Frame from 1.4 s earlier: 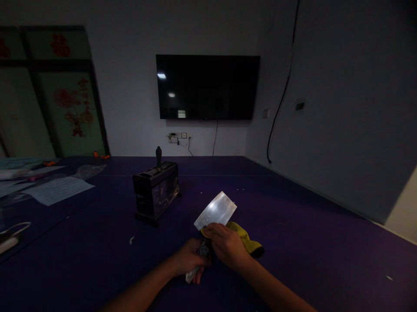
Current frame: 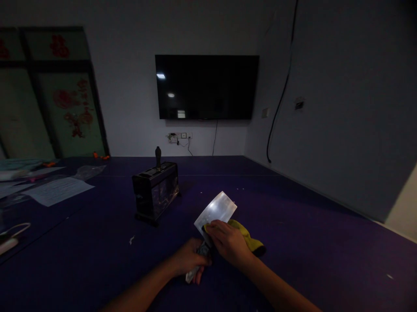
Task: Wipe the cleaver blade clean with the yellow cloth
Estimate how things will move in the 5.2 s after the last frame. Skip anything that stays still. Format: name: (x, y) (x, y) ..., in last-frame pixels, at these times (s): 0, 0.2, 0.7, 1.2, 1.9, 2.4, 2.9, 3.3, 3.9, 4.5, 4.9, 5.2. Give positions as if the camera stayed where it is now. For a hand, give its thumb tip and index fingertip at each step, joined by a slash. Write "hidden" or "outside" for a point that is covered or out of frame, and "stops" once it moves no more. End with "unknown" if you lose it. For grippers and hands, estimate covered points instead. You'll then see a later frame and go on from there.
yellow cloth: (243, 236) (247, 235) (257, 234) (254, 236) (252, 231) (258, 234) (256, 235) (248, 235) (241, 236) (247, 236) (255, 236) (251, 234)
right hand: (212, 235)/(204, 230) (217, 227)/(210, 223) (232, 212)/(226, 208) (225, 219)/(218, 213) (237, 208)/(232, 203) (233, 213)/(227, 207) (229, 216)/(223, 210) (218, 226)/(211, 220) (209, 238)/(201, 234) (216, 230)/(208, 226) (226, 219)/(219, 214) (220, 224)/(214, 218)

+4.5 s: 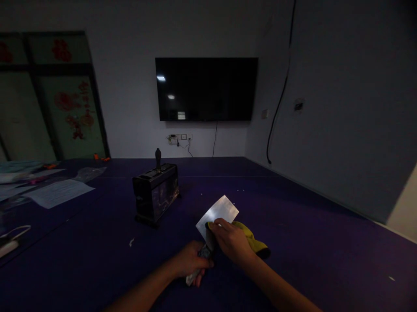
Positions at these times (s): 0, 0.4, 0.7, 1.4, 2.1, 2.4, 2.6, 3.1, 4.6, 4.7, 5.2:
yellow cloth: (246, 237) (254, 238) (251, 236) (255, 239) (258, 239) (258, 238) (262, 238) (262, 237) (244, 239) (242, 239) (247, 239)
right hand: (216, 232)/(208, 228) (225, 221)/(218, 215) (219, 226)/(213, 219) (224, 222)/(217, 217) (227, 219)/(221, 213) (225, 221)/(219, 215) (235, 212)/(229, 208) (235, 211)/(230, 207) (213, 232)/(204, 227) (208, 235)/(200, 231) (215, 227)/(207, 222)

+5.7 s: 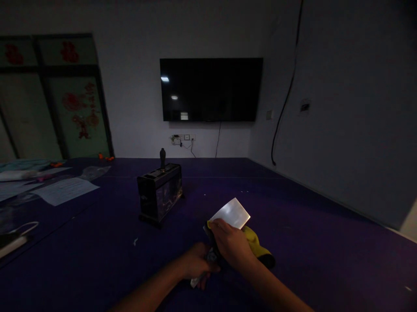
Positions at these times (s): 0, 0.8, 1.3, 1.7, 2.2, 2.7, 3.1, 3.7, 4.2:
yellow cloth: (251, 243) (261, 240) (257, 241) (253, 242) (255, 242) (268, 240) (262, 239) (273, 240) (273, 239)
right hand: (216, 232)/(209, 228) (227, 220)/(219, 215) (223, 223)/(215, 218) (219, 229)/(211, 223) (221, 228)/(212, 221) (236, 216)/(228, 210) (230, 221)/(221, 214) (247, 209)/(241, 202) (244, 213)/(238, 207)

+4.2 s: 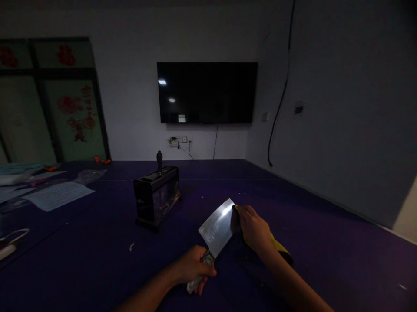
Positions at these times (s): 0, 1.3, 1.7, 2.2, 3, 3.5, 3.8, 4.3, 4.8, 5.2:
steel cleaver: (216, 232) (212, 230) (212, 229) (213, 231) (217, 234) (215, 232) (214, 232) (213, 231) (211, 228) (204, 224)
yellow cloth: (270, 241) (270, 242) (269, 242) (270, 242) (270, 241) (269, 243) (269, 243) (267, 243) (261, 240) (243, 242)
left hand: (217, 278)/(213, 271) (215, 273)/(213, 269) (214, 271)/(212, 267) (215, 274)/(213, 271) (216, 280)/(213, 274) (215, 278)/(214, 272) (215, 277)/(213, 273) (214, 276)/(212, 272) (214, 270)/(213, 266) (213, 258)/(210, 261)
right hand: (242, 215)/(235, 209) (241, 217)/(235, 211) (239, 219)/(232, 214) (239, 218)/(233, 213) (239, 217)/(230, 210) (239, 220)/(230, 212) (241, 218)/(233, 210) (239, 222)/(231, 209) (231, 227)/(222, 215) (216, 249)/(200, 240)

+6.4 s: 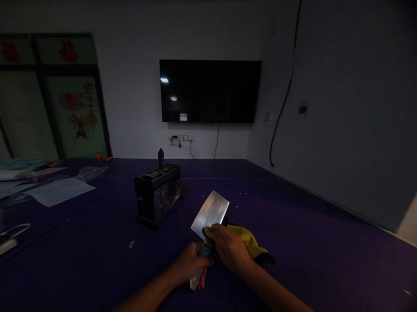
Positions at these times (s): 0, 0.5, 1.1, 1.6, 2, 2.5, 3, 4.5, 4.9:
steel cleaver: (208, 224) (209, 224) (210, 225) (212, 225) (211, 226) (213, 227) (215, 226) stops
yellow cloth: (248, 242) (244, 243) (247, 244) (242, 245) (247, 246) (248, 245) (245, 246) (258, 247) (247, 247)
left hand: (214, 263)/(210, 260) (215, 262)/(210, 267) (214, 264)/(210, 263) (215, 265)/(210, 271) (213, 267)/(211, 264) (215, 269)/(212, 266) (216, 270)/(212, 271) stops
right hand: (219, 240)/(204, 232) (215, 247)/(200, 239) (219, 237)/(205, 226) (208, 244)/(195, 238) (219, 236)/(205, 225) (219, 236)/(206, 225) (211, 240)/(200, 232) (229, 223)/(216, 211) (213, 236)/(202, 225)

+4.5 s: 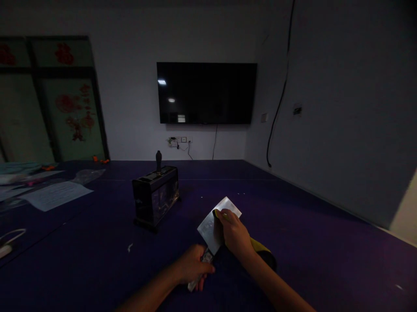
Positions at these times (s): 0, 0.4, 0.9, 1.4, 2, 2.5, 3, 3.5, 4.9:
yellow cloth: (255, 246) (244, 246) (255, 245) (251, 245) (254, 245) (258, 245) (249, 245) (249, 245) (255, 244)
right hand: (226, 224)/(214, 212) (211, 237)/(200, 226) (223, 225)/(212, 213) (222, 228)/(210, 215) (223, 226)/(213, 213) (230, 222)/(219, 210) (215, 233)/(206, 222) (217, 233)/(206, 221) (223, 227)/(213, 215)

